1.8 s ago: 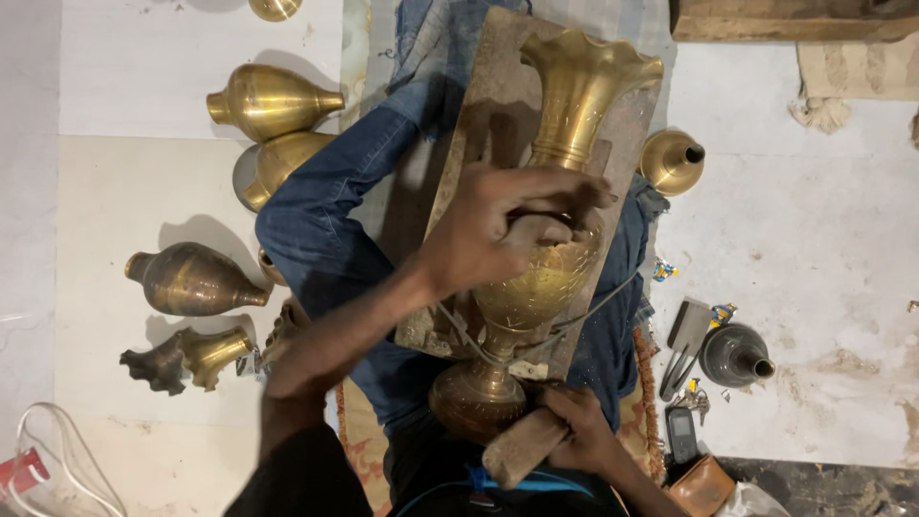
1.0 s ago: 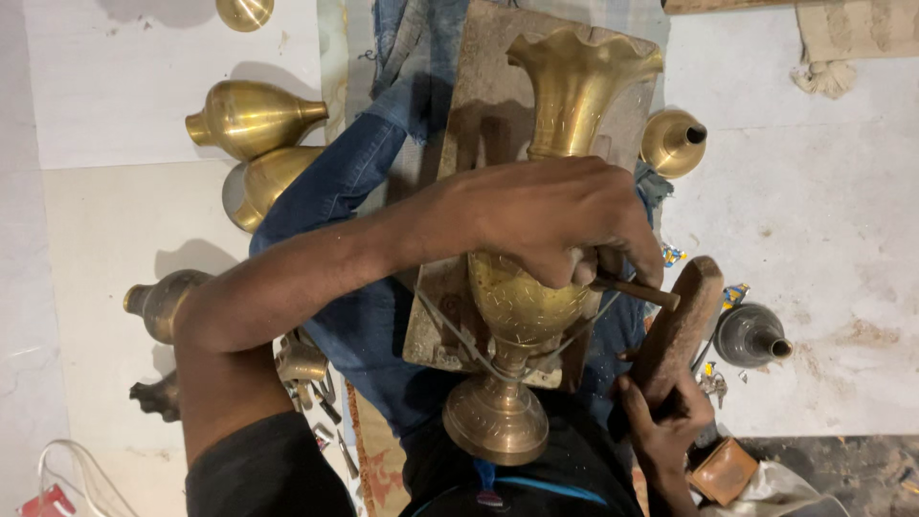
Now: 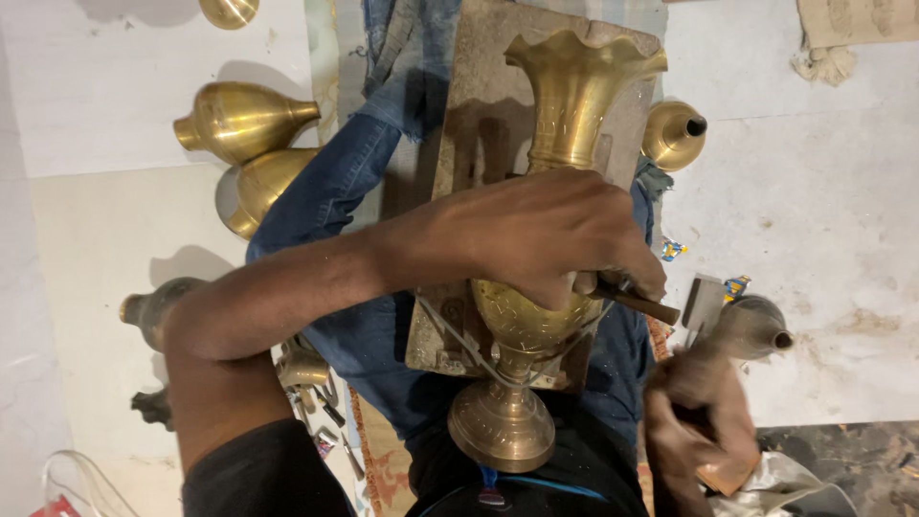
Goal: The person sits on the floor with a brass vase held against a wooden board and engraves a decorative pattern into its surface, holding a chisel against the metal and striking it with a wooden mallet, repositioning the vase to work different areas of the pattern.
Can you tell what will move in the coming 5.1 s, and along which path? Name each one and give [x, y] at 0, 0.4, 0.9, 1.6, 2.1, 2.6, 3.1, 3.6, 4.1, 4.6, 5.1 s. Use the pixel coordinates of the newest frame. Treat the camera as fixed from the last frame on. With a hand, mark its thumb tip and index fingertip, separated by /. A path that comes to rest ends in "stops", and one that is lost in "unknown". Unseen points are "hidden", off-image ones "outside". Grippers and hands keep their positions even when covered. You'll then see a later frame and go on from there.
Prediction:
wooden mallet stick: [707, 368] [751, 338] [747, 182] [654, 160] [673, 278] [793, 333] [803, 251] [724, 118] [596, 174] [648, 161] [822, 261]
metal engraving chisel: [632, 300] [627, 278] [568, 232] [539, 235] [609, 248] [624, 266] [610, 243] [547, 236] [523, 245] [537, 244] [606, 245]
left hand: [581, 268]/[651, 281] [550, 263]/[636, 264] [542, 275]/[571, 210] [545, 270]/[541, 207] [558, 248]/[628, 231] [572, 234]/[638, 249] [547, 252]/[624, 226] [530, 251]/[547, 218] [524, 258]/[529, 242] [524, 260]/[542, 242] [562, 275]/[612, 225]
right hand: [661, 376]/[686, 363] [707, 380]/[728, 358] [778, 253]/[765, 222] [757, 227]/[700, 113] [647, 332]/[672, 271] [741, 341]/[765, 341] [804, 328]/[804, 292] [763, 195]/[683, 152] [740, 184]/[600, 138] [783, 189]/[642, 115] [827, 357]/[815, 242]

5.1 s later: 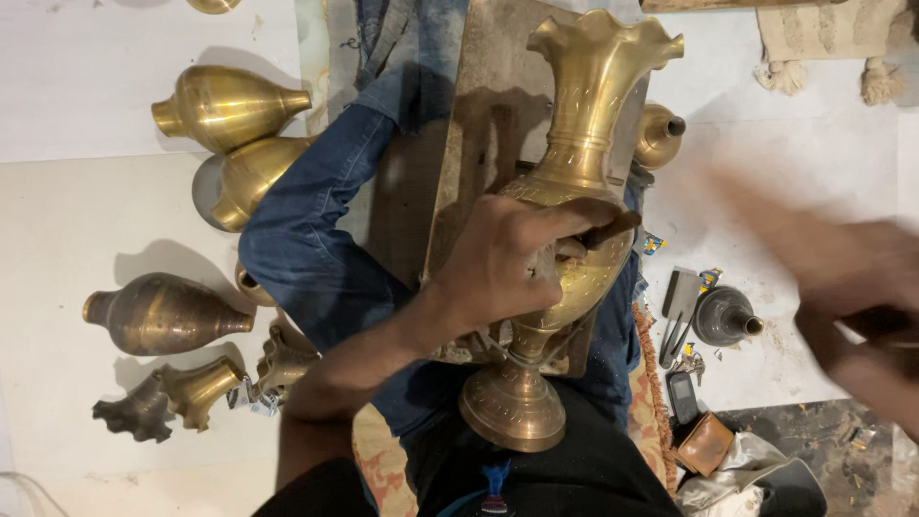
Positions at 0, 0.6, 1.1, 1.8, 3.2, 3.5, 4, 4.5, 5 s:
wooden mallet stick: [797, 247] [766, 342] [708, 347] [769, 235] [605, 140] [615, 169] [734, 235] [804, 355] [699, 384]
metal engraving chisel: [606, 233] [627, 281] [581, 231] [586, 224] [538, 242] [541, 240] [567, 238] [632, 276] [624, 297]
left hand: [562, 264]/[613, 213] [574, 252]/[637, 265] [601, 227]/[638, 223] [545, 263]/[590, 197] [525, 250]/[539, 235] [526, 256]/[544, 220] [562, 275]/[584, 232] [576, 245]/[649, 256] [575, 266]/[639, 306]
right hand: [802, 335]/[792, 229] [738, 367]/[767, 354] [643, 378]/[671, 358] [781, 296]/[775, 201] [732, 179]/[644, 143] [754, 214]/[628, 168] [786, 303]/[767, 247] [761, 374]/[790, 342] [697, 391]/[711, 377]

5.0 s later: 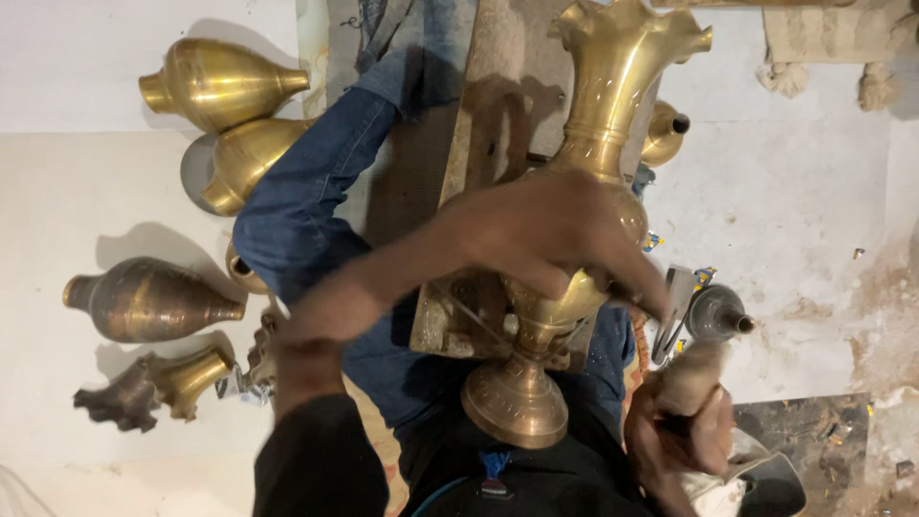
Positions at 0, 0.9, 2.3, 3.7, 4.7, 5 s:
wooden mallet stick: [689, 381] [679, 185] [659, 305] [701, 299] [694, 195] [834, 200]
metal engraving chisel: [626, 294] [555, 237] [638, 286] [543, 247] [566, 241] [602, 239]
left hand: [578, 262]/[642, 304] [554, 264]/[573, 228] [577, 260]/[655, 275] [561, 239]/[580, 222] [552, 257]/[568, 223] [561, 277]/[599, 224]
right hand: [687, 387]/[701, 374] [767, 204]/[732, 136] [621, 341]/[645, 314] [641, 346]/[674, 306] [760, 233]/[744, 148] [768, 294]/[792, 219]

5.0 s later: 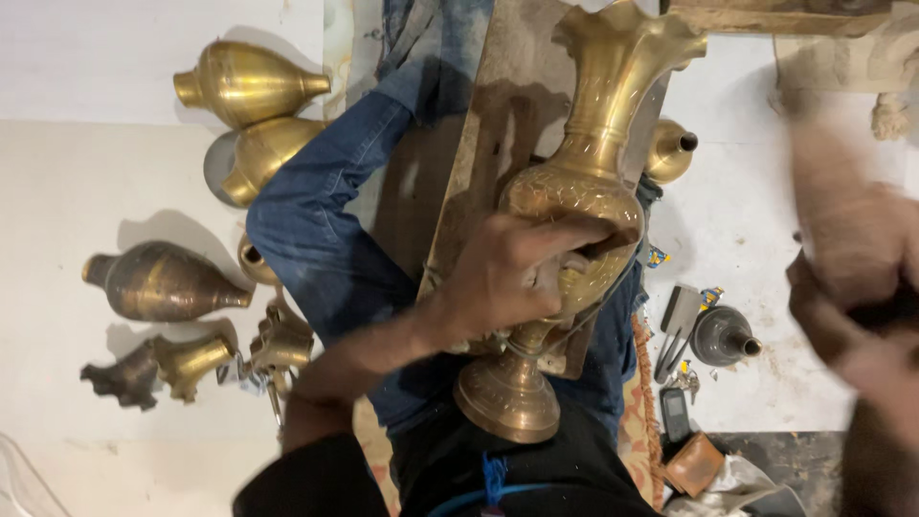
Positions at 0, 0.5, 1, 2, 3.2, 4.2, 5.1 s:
wooden mallet stick: [836, 215] [703, 357] [677, 359] [552, 217] [780, 357] [664, 362] [625, 221]
metal engraving chisel: [603, 246] [625, 285] [603, 243] hidden [612, 260] [615, 307] [536, 250]
left hand: [561, 282]/[600, 230] [574, 261]/[643, 275] [603, 249]/[648, 245] [526, 276]/[532, 238] [551, 260]/[635, 252] [575, 275]/[641, 290] [527, 257]/[540, 224]
right hand: [769, 309]/[794, 233] [699, 381]/[759, 365] [629, 379]/[671, 358] [696, 289]/[567, 201] [744, 348]/[745, 305] [626, 391]/[669, 367] [690, 276]/[670, 236]

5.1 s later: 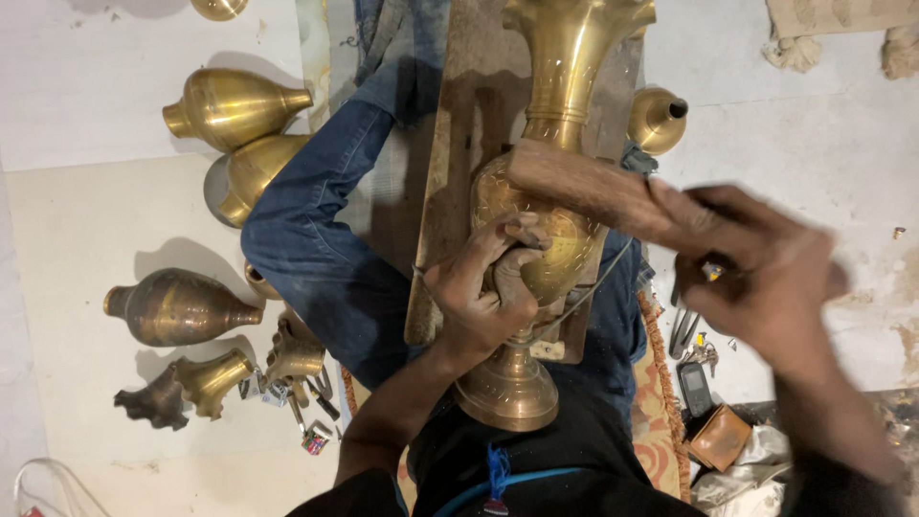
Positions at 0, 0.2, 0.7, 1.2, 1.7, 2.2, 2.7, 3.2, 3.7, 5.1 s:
wooden mallet stick: [617, 198] [654, 134] [670, 197] [787, 339] [648, 340] [613, 309] [691, 342] [688, 276] [629, 185] [659, 240]
metal engraving chisel: [524, 238] [522, 238] [565, 234] [599, 271] [598, 282] [607, 264] [611, 282] [590, 257] [512, 248] [531, 248]
left hand: [518, 246]/[524, 211] [512, 251]/[518, 218] [548, 272]/[572, 219] [561, 252]/[617, 258] [556, 255]/[608, 292] [543, 248]/[615, 251] [576, 243]/[640, 263] [551, 259]/[595, 242] [516, 249]/[521, 223] [522, 301]/[553, 224]
right hand: [690, 247]/[663, 208] [733, 239]/[698, 141] [751, 292]/[719, 241] [692, 358]/[727, 345] [612, 365]/[626, 371] [594, 347]/[633, 306] [634, 346]/[667, 334] [700, 335]/[724, 287] [719, 265]/[694, 180] [735, 308]/[726, 233]

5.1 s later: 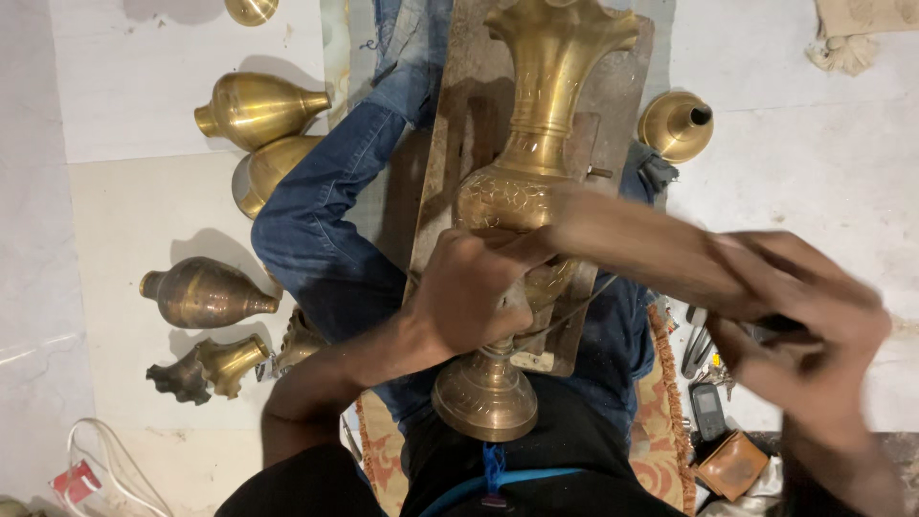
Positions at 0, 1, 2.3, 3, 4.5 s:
wooden mallet stick: [661, 256] [698, 342] [620, 315] [676, 281] [552, 175]
metal engraving chisel: [531, 256] [579, 287] [600, 278] [574, 259] [511, 251]
left hand: [520, 309]/[554, 233] [526, 257]/[601, 269] [557, 243]/[637, 268] [517, 263]/[595, 242] [507, 282]/[508, 245]
right hand: [738, 332]/[732, 253] [654, 377]/[674, 367] [602, 365]/[640, 313] [708, 350]/[720, 286] [708, 259]/[645, 148]

